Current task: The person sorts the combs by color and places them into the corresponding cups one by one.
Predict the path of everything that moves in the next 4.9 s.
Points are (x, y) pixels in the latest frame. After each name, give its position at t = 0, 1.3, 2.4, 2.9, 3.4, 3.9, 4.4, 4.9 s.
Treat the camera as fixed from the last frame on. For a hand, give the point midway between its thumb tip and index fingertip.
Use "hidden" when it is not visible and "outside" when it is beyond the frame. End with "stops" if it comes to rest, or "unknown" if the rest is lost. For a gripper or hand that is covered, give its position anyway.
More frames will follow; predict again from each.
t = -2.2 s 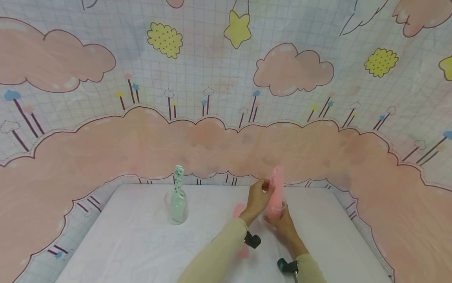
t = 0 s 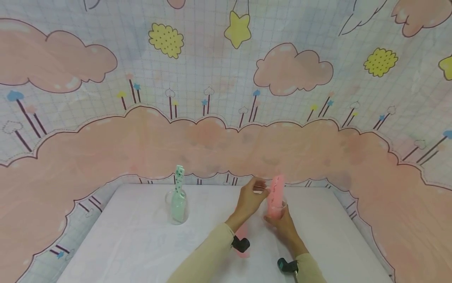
plain pink comb: (242, 232) (242, 232) (242, 232) (242, 229) (241, 229) (237, 231) (238, 222) (239, 216)
left hand: (262, 186) (236, 205) (234, 214) (236, 216) (235, 221) (232, 217) (233, 208) (233, 204)

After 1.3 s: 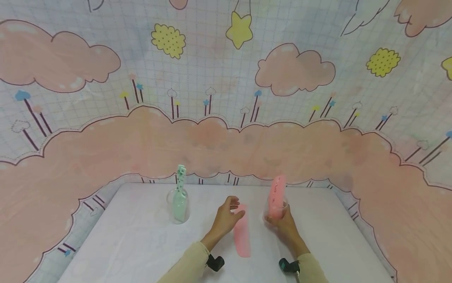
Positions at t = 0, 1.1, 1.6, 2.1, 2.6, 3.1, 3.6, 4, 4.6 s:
plain pink comb: (242, 230) (242, 230) (243, 230) (241, 230) (238, 230) (239, 222) (240, 215) (241, 207) (246, 196)
left hand: (237, 205) (235, 214) (237, 216) (236, 221) (233, 217) (235, 208) (234, 204) (235, 198) (239, 189)

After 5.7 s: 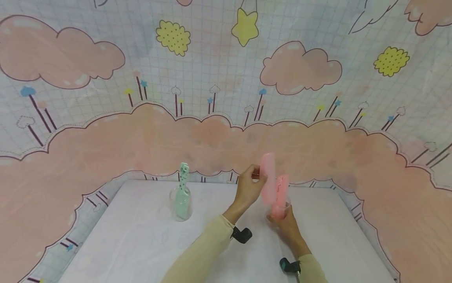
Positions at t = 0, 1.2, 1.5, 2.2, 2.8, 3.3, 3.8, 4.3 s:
plain pink comb: (268, 179) (281, 184) (282, 187) (282, 191) stops
left hand: (260, 173) (273, 176) (274, 178) (275, 183) (275, 188) (274, 190) (275, 185) (275, 185)

